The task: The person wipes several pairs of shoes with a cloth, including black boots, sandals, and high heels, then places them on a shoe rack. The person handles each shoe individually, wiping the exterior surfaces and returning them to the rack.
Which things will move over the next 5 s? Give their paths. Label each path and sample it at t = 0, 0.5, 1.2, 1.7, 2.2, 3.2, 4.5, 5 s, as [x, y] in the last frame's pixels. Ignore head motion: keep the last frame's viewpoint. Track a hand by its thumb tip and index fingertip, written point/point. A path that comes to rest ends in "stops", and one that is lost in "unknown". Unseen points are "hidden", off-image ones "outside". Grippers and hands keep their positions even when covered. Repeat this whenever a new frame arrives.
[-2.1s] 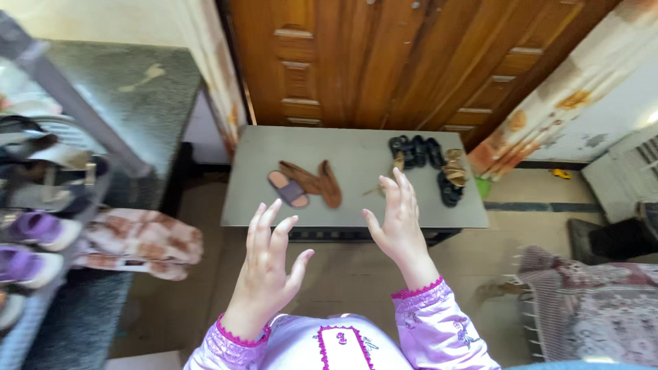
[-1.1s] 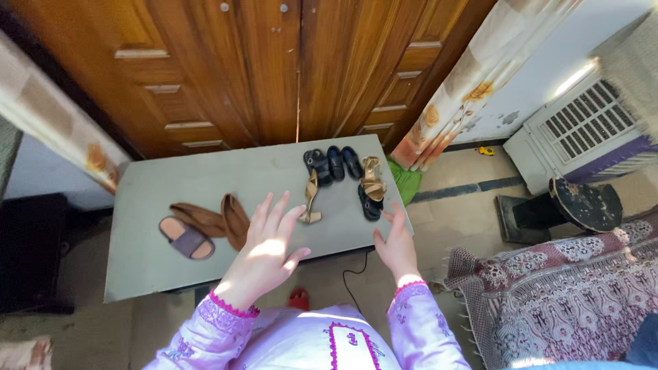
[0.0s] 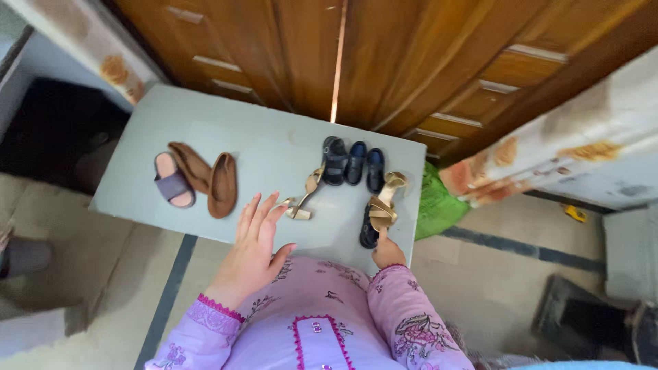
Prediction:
navy strap sandal: [369, 230] [373, 228] [315, 238] [258, 171] [171, 209] outside outside outside
left hand: [292, 245]/[283, 205] [264, 243]/[248, 207] [200, 260]/[184, 212] [138, 278]/[127, 229] [116, 307]/[50, 255] outside outside outside
right hand: [376, 249]/[382, 223] [369, 248]/[364, 226] [312, 257]/[321, 218] [248, 232]/[258, 196] [180, 302]/[164, 301] outside outside outside

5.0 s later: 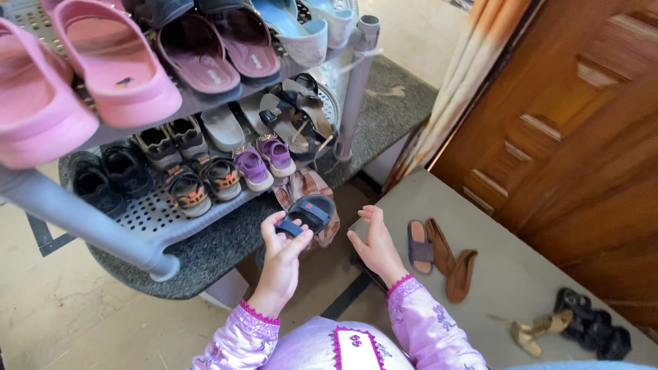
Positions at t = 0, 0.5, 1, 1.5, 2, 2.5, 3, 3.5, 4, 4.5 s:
navy strap sandal: [306, 216] [272, 179] [259, 155] [275, 147] [335, 165] [380, 163] [384, 184] [387, 187] [337, 201] [309, 189]
brown and white checked cloth: [306, 192] [306, 192] [310, 217] [320, 200] [355, 222] [365, 240] [418, 241] [412, 240] [432, 229] [362, 231]
left hand: [305, 235]/[283, 213] [260, 194]/[249, 178] [235, 175]/[236, 153] [240, 166]/[254, 147] [308, 210]/[328, 173] [316, 206]/[334, 155] [382, 275]/[388, 202] [388, 279]/[398, 216] [355, 293]/[375, 247] [321, 279]/[343, 231]
right hand: [350, 234]/[366, 209] [319, 208]/[341, 180] [315, 209]/[334, 182] [351, 194]/[380, 149] [376, 201]/[439, 192] [374, 223]/[383, 204] [425, 212]/[442, 194] [434, 211]/[438, 199] [390, 213]/[381, 191] [359, 200]/[354, 177]

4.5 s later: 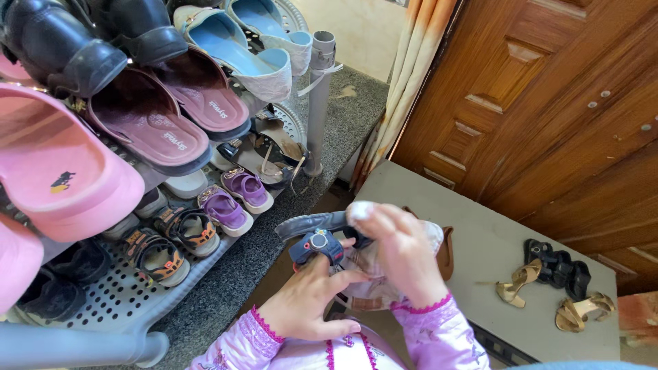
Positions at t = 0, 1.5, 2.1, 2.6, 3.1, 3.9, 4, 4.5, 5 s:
navy strap sandal: [317, 235] [341, 210] [351, 203] [345, 203] [347, 204] [353, 213] [351, 213] [361, 221] [376, 221]
brown and white checked cloth: [378, 262] [370, 255] [349, 266] [350, 270] [350, 269] [388, 262] [387, 265] [381, 270] [411, 260]
left hand: [356, 329]/[365, 272] [259, 254]/[290, 200] [300, 264]/[315, 202] [282, 258]/[299, 200] [282, 255]/[304, 193] [301, 278]/[321, 211] [304, 287]/[321, 214] [313, 287]/[328, 214] [308, 279]/[319, 211]
right hand: [372, 235]/[363, 213] [385, 229]/[401, 215] [355, 236]/[357, 221] [357, 238]/[359, 222] [357, 239]/[361, 212] [409, 226]/[406, 205] [401, 229]/[402, 205] [403, 228]/[413, 197] [425, 227]/[450, 223]

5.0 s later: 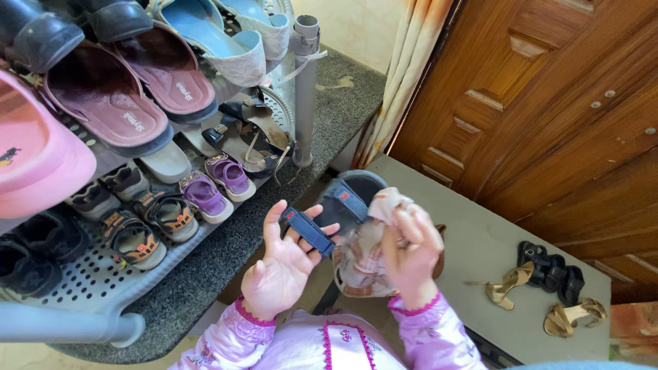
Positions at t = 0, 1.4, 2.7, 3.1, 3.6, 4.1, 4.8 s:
navy strap sandal: [337, 211] [240, 209] outside outside outside outside [6, 201]
brown and white checked cloth: [370, 252] [308, 274] [233, 222] [240, 234] [240, 236] [251, 227] [251, 227]
left hand: [257, 265]/[283, 198] [186, 237]/[232, 191] outside/[53, 206] [0, 256]/[55, 198] [39, 234]/[76, 191] [102, 221]/[129, 187] [106, 237]/[119, 205]
right hand: [392, 220]/[415, 216] [316, 242]/[321, 234] [249, 220]/[262, 202] [250, 232]/[249, 208] [247, 216]/[246, 195] [224, 208]/[235, 180] [197, 249]/[215, 194]

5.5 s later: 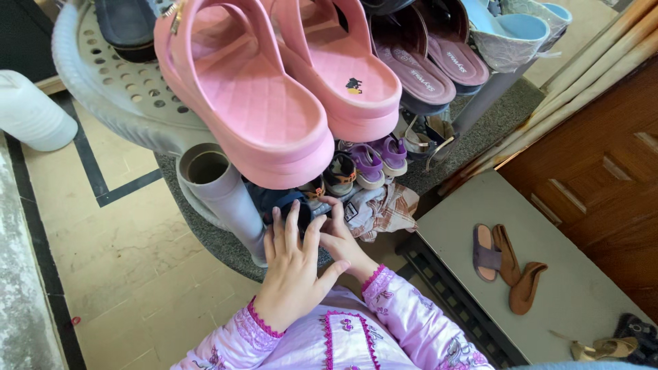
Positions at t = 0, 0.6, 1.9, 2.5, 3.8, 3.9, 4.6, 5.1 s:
navy strap sandal: [300, 211] [289, 214] [339, 251] hidden hidden hidden hidden hidden
left hand: [346, 261]/[319, 213] [345, 266]/[321, 216] [514, 344]/[516, 288] outside outside outside outside outside
right hand: [312, 235]/[320, 199] [301, 236]/[301, 218] [500, 292]/[528, 286] outside outside outside outside [652, 356]/[655, 338]

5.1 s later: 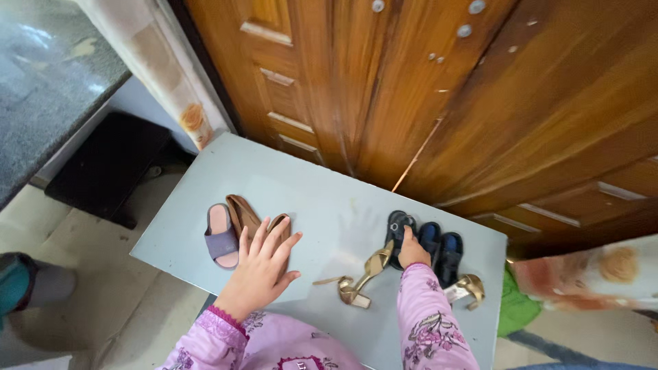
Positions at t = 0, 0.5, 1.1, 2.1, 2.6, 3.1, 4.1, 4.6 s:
navy strap sandal: [399, 234] [402, 244] [383, 232] [211, 368] outside outside outside outside
left hand: [299, 274]/[298, 233] [273, 279]/[272, 240] [244, 316]/[249, 264] outside/[144, 360] outside outside outside outside
right hand: [406, 250]/[408, 226] [410, 240]/[414, 230] [403, 257]/[419, 213] outside/[221, 289] outside outside outside outside

